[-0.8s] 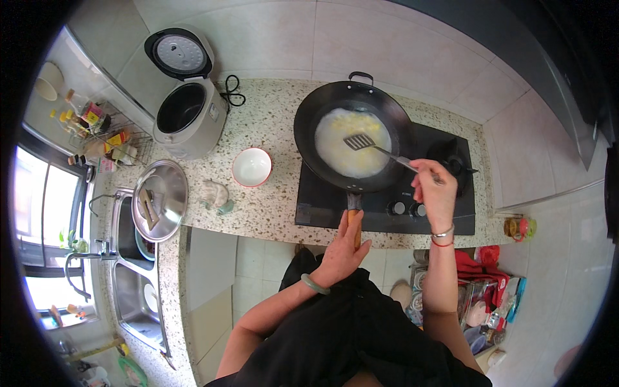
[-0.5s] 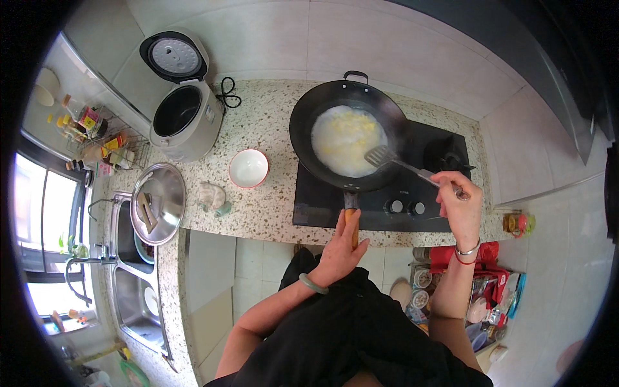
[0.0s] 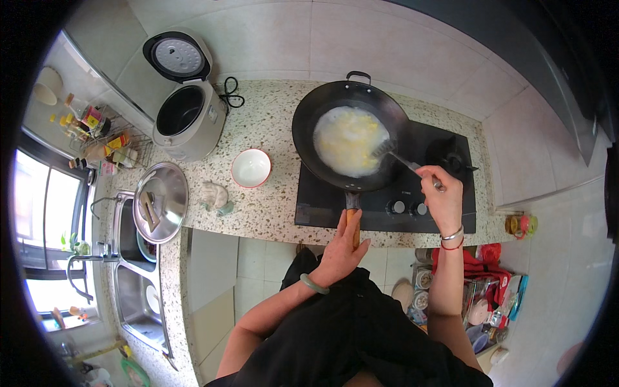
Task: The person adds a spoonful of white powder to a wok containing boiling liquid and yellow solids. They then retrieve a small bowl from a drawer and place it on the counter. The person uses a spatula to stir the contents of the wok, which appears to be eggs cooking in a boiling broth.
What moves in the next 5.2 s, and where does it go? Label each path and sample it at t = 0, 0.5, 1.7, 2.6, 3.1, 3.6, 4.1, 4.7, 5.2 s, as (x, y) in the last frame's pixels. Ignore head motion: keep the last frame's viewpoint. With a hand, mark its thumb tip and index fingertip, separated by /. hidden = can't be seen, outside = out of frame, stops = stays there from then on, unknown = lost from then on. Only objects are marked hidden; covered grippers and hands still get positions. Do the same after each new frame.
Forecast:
slotted metal spatula: (402, 162) (393, 147) (386, 148) (377, 141) (372, 138) (368, 134) (373, 143) (410, 167) (392, 178)
right hand: (424, 174)/(421, 173) (410, 161)/(406, 160) (419, 160)/(410, 160) unknown

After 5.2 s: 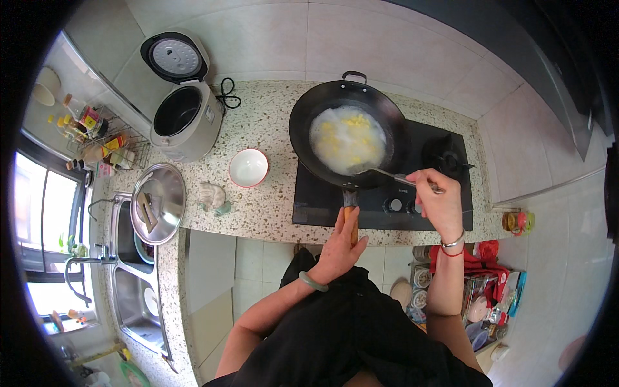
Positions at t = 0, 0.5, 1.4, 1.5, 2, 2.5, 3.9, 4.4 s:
slotted metal spatula: (389, 175) (375, 160) (402, 149) (410, 147) (402, 143) (382, 144) (392, 176) (368, 165)
right hand: (417, 175)/(409, 181) (400, 163)/(392, 166) (438, 159)/(430, 158) (440, 160)/(433, 158) (420, 157)/(416, 155) (402, 155)/(396, 155) (423, 171)/(415, 181) (400, 161)/(390, 171)

